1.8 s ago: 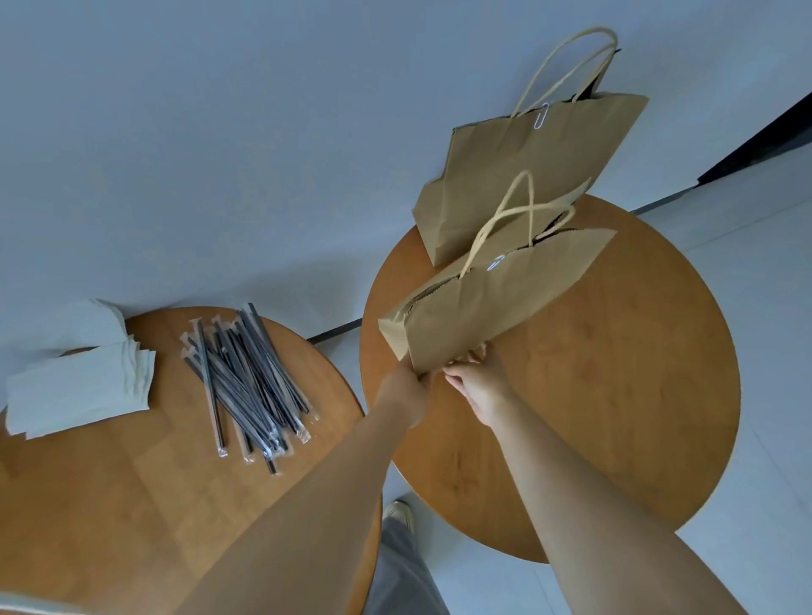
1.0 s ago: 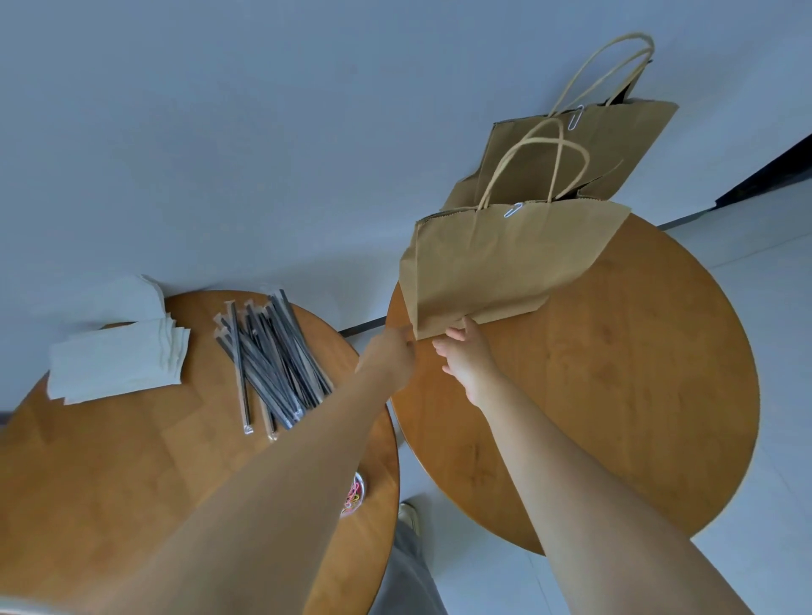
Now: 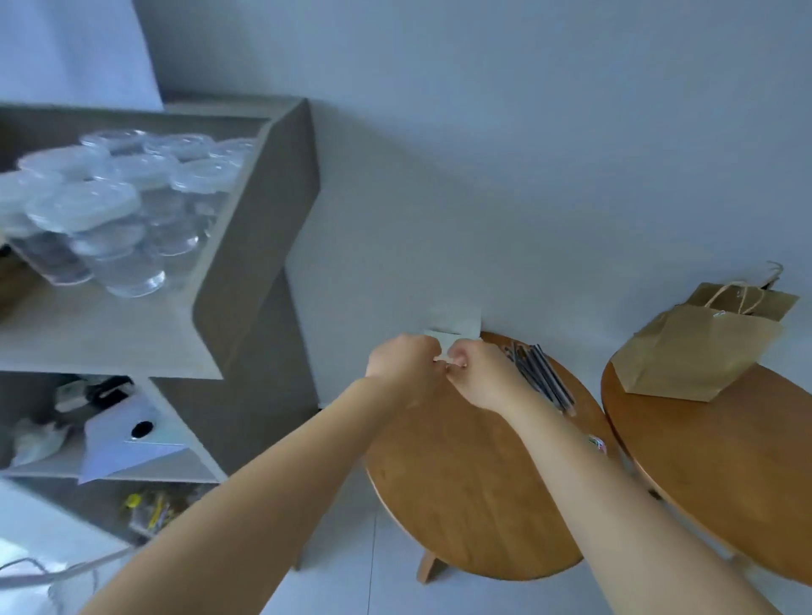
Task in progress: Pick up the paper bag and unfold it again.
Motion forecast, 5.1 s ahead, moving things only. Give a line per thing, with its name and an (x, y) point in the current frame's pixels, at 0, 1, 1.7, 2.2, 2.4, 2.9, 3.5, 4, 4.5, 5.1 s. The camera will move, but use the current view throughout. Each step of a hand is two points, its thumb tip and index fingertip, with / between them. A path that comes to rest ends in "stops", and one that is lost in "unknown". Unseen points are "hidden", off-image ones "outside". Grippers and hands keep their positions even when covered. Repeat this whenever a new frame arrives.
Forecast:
brown paper bag with handles: hidden outside outside (200, 458) (311, 537) (438, 489) (442, 461) (455, 439) (465, 506) (430, 527)
left hand: (438, 355)/(433, 357) outside outside outside outside outside/(324, 551) (347, 457)/(337, 483) (295, 416)/(314, 402) (301, 534)/(328, 487) (345, 459)/(355, 458)
right hand: (449, 360)/(450, 360) outside outside outside/(16, 558) outside (329, 594)/(297, 569) (360, 500)/(357, 524) (512, 536)/(515, 535) (509, 570)/(509, 568) (442, 492)/(436, 501)

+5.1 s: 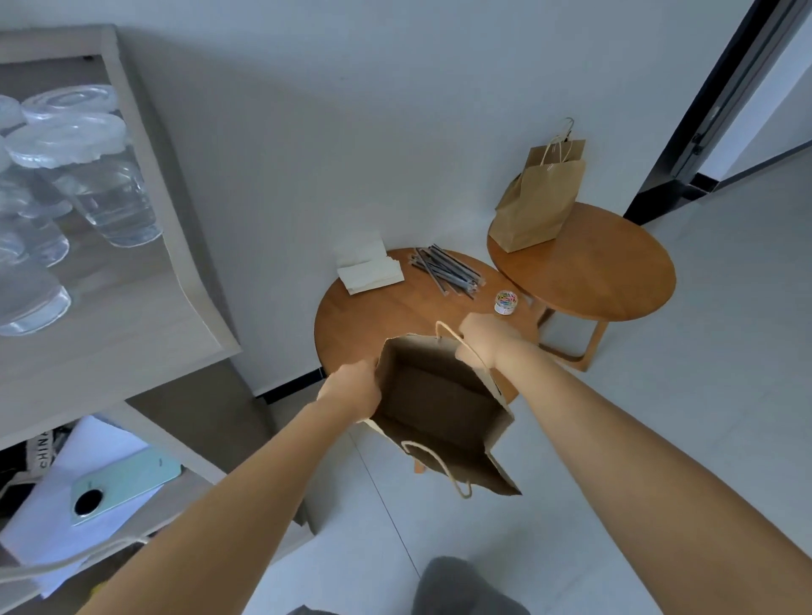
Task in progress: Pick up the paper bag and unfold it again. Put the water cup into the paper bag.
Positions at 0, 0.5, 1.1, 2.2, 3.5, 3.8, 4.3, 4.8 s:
brown paper bag with handles: (438, 408) (423, 366) (427, 360) (421, 355) (421, 355) (421, 355) (430, 358) (416, 352)
clear lidded water cup: (22, 276) hidden hidden outside (430, 317) (470, 248) (458, 240) (435, 295)
left hand: (374, 375)/(378, 373) (372, 333)/(375, 338) (385, 303)/(372, 311) (23, 260)/outside (344, 324)/(347, 319) (378, 282)/(386, 287) (442, 327)/(410, 306) (434, 339)/(400, 285)
right hand: (467, 350)/(470, 354) (430, 299)/(430, 300) (406, 274)/(397, 274) (44, 260)/(67, 261) (411, 339)/(413, 250) (460, 268)/(463, 199) (454, 258)/(448, 204) (422, 311)/(432, 266)

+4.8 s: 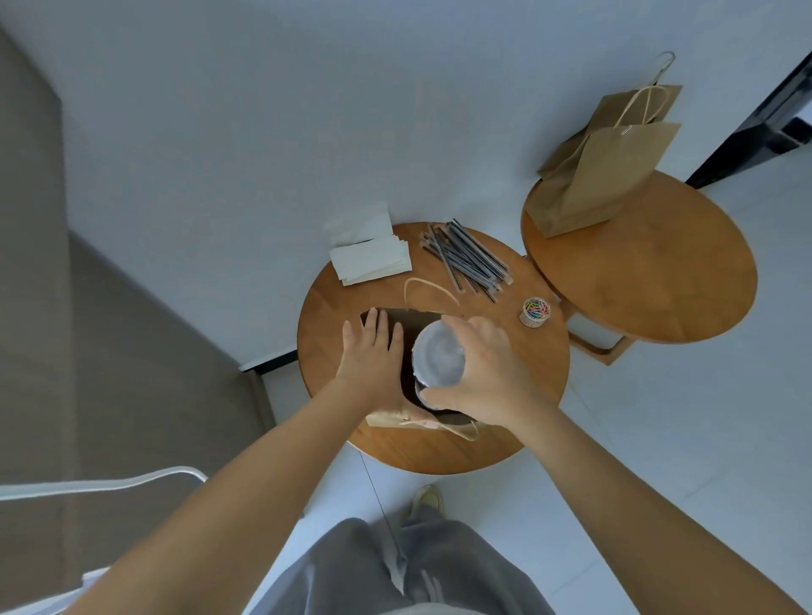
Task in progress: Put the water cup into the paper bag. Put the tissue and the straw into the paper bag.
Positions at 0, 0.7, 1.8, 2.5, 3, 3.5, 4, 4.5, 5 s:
brown paper bag with handles: (416, 380) (437, 386) (428, 385) (401, 399) stops
clear lidded water cup: (441, 359) (427, 380) stops
white paper tissue: (358, 227) (358, 227) (358, 227) (358, 227) (358, 227) (358, 230) (398, 254) (406, 245) (430, 212)
wrapped black straw: (444, 259) (444, 259) (444, 259) (444, 259) (444, 259) (444, 259) (444, 267) (435, 255) (427, 237)
left hand: (436, 414)/(398, 318) (433, 425)/(392, 325) (394, 357)/(387, 319) (353, 276)/(357, 282) (358, 227)/(348, 222) (375, 231)/(368, 231) (394, 247)/(397, 248) (405, 237)/(408, 235) (432, 198)/(442, 197)
right hand: (420, 392)/(442, 313) (415, 409)/(428, 346) (447, 350)/(454, 356) (420, 257)/(423, 266) (393, 241)/(391, 239) (387, 229)/(384, 225) (438, 253)/(433, 247) (432, 230)/(434, 231) (444, 200)/(457, 207)

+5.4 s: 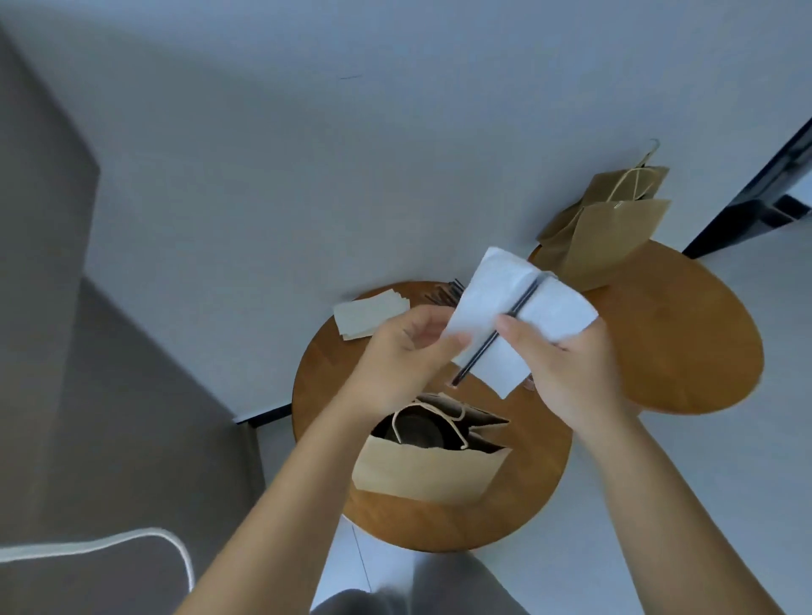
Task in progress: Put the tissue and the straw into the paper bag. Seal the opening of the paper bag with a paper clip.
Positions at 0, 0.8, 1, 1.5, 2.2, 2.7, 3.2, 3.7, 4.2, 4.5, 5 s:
white paper tissue: (518, 317) (522, 388) (498, 404) (476, 419) hidden hidden hidden hidden hidden hidden hidden
wrapped black straw: (500, 330) (503, 396) (482, 412) hidden hidden hidden hidden hidden hidden hidden hidden
left hand: (462, 328)/(470, 323) (455, 481)/(455, 395) (459, 495)/(450, 385) (454, 495)/(437, 387) (367, 452)/(354, 383) (391, 405)/(388, 405) (414, 385)/(423, 388) (500, 329)/(505, 337) (517, 369)/(520, 375) (505, 365)/(511, 371) (502, 362)/(504, 374)
right hand: (497, 316)/(502, 304) (508, 386)/(528, 375) (485, 402)/(501, 385) (472, 426)/(483, 414) (479, 484)/(475, 439) (476, 413)/(478, 416) (504, 401)/(483, 393) (549, 379)/(545, 377) (542, 374)/(544, 375) (540, 371)/(541, 376) (536, 369)/(536, 373)

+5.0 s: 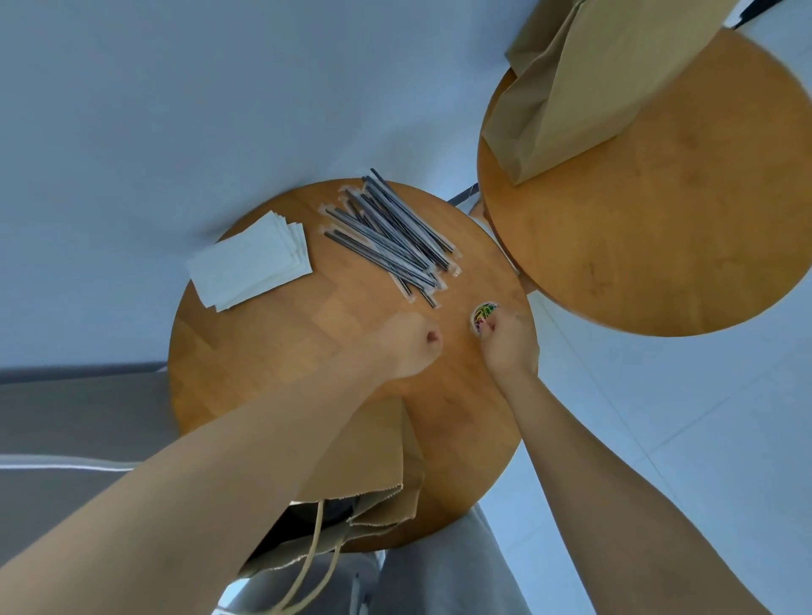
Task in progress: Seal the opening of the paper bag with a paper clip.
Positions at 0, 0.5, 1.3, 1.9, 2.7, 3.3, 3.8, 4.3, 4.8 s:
brown paper bag with handles: (349, 488) (349, 488) (343, 477) (335, 488) (334, 501) (329, 504) (333, 492) (407, 459) (743, 190)
pink paper clip: (483, 325) (372, 428) (343, 525) (308, 529) (269, 532) (282, 527) (300, 514) (409, 469) outside
left hand: (429, 338)/(435, 352) (309, 411)/(317, 409) (271, 515)/(274, 516) (285, 509)/(280, 502) (280, 505)/(280, 499) (269, 504)/(267, 503) (243, 520)/(266, 503) (315, 472)/(286, 532) (794, 118)/(760, 145)
right hand: (488, 319)/(489, 321) (379, 449)/(362, 440) (341, 569)/(322, 561) (281, 513)/(285, 491) (276, 526)/(258, 591) (291, 518)/(284, 578) (366, 517)/(372, 464) (524, 432)/(518, 404) outside

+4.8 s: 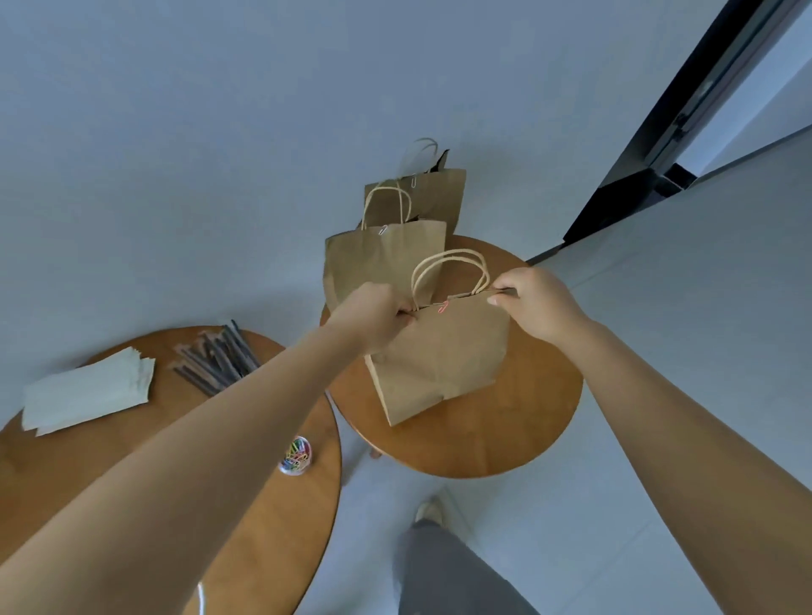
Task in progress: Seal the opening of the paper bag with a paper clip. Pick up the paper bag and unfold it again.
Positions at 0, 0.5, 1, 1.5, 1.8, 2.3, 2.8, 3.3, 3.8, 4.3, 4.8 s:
brown paper bag with handles: (439, 353) (508, 255) (488, 234) (484, 232) (494, 219) (482, 252) (482, 252) hidden hidden hidden hidden
pink paper clip: (444, 307) (511, 221) (486, 196) (488, 197) (488, 196) (488, 196) hidden hidden hidden hidden hidden
left hand: (409, 312)/(405, 325) (476, 221)/(479, 231) (455, 192)/(457, 202) (455, 194)/(454, 195) (446, 199)/(445, 196) (222, 341)/(228, 326) outside unknown
right hand: (490, 293)/(491, 290) (546, 208)/(561, 214) (523, 181)/(522, 194) (516, 195)/(525, 169) (479, 221)/(474, 212) (309, 330)/(309, 349) outside unknown

